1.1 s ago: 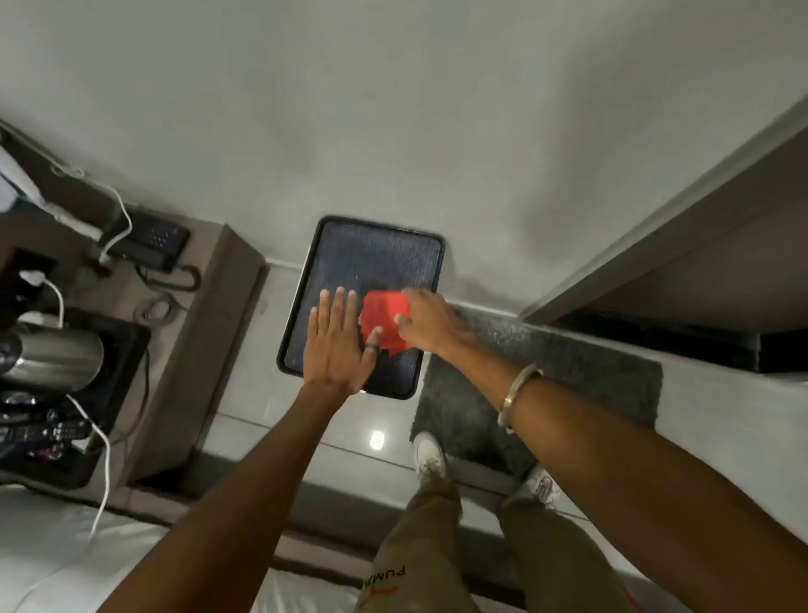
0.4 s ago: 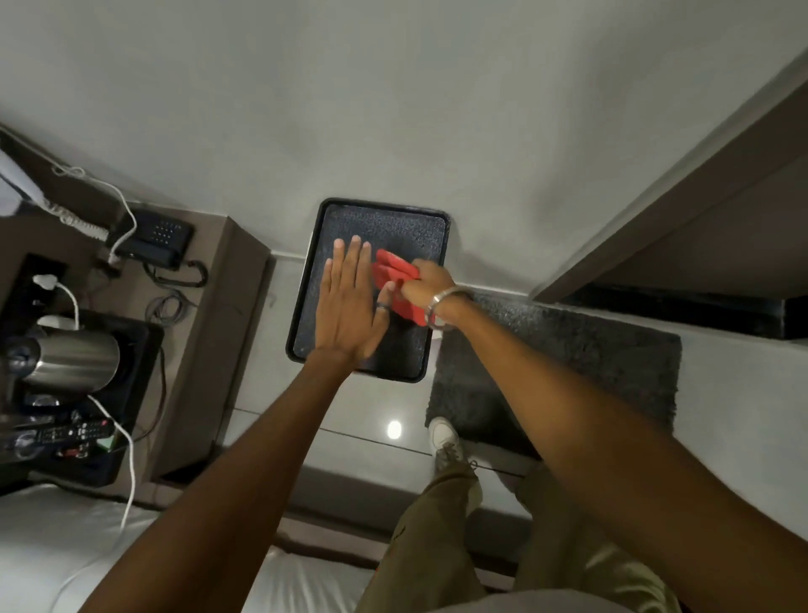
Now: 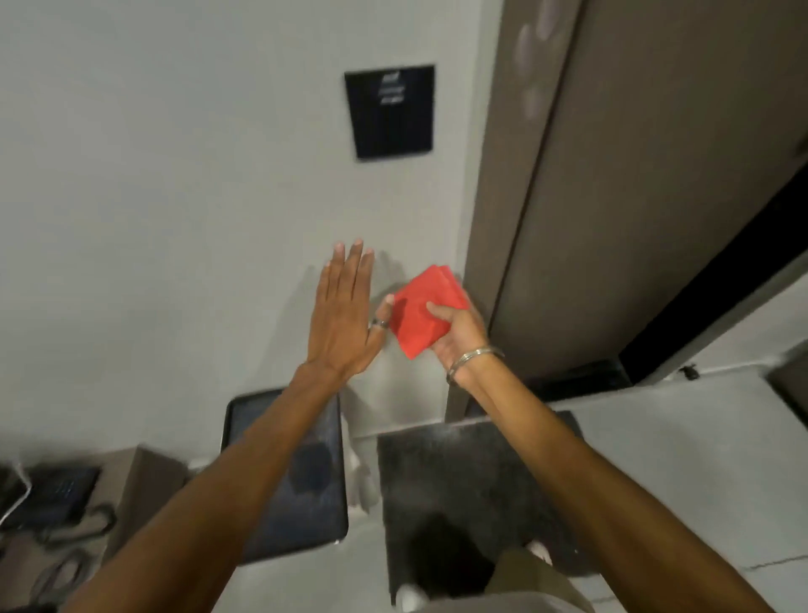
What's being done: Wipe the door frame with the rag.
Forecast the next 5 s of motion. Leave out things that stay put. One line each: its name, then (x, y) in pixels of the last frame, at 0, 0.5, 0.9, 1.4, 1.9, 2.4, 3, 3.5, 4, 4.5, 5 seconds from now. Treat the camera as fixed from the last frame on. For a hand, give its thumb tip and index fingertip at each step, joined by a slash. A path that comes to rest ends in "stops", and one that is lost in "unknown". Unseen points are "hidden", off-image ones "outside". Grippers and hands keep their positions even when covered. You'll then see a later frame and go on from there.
red folded rag: (427, 310) (534, 72) (524, 118) outside outside outside outside outside hidden hidden hidden
left hand: (391, 291)/(369, 245) outside outside outside outside outside outside outside unknown
right hand: (432, 306)/(451, 272) (474, 131)/(504, 58) (471, 150)/(494, 86) (481, 67)/outside outside outside outside outside unknown

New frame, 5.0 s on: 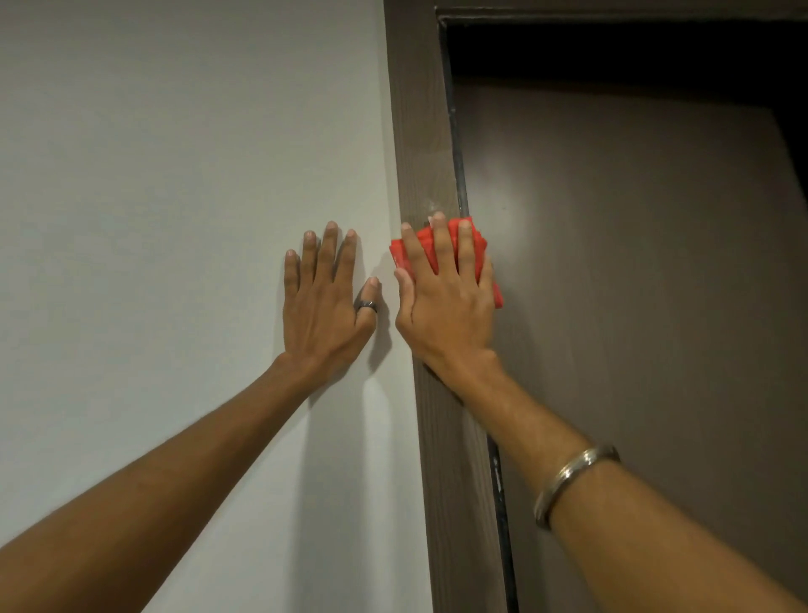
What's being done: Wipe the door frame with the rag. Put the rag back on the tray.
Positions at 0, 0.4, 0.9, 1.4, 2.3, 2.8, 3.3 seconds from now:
red folded rag: (444, 260) (431, 130) (429, 119) (429, 122) outside hidden hidden
left hand: (371, 281)/(343, 228) (371, 248)/(342, 198) (374, 251)/(344, 202) (382, 276)/(348, 224) outside outside unknown
right hand: (401, 263)/(416, 217) (392, 142)/(406, 103) (391, 120)/(399, 87) (392, 132)/(400, 98) outside outside unknown

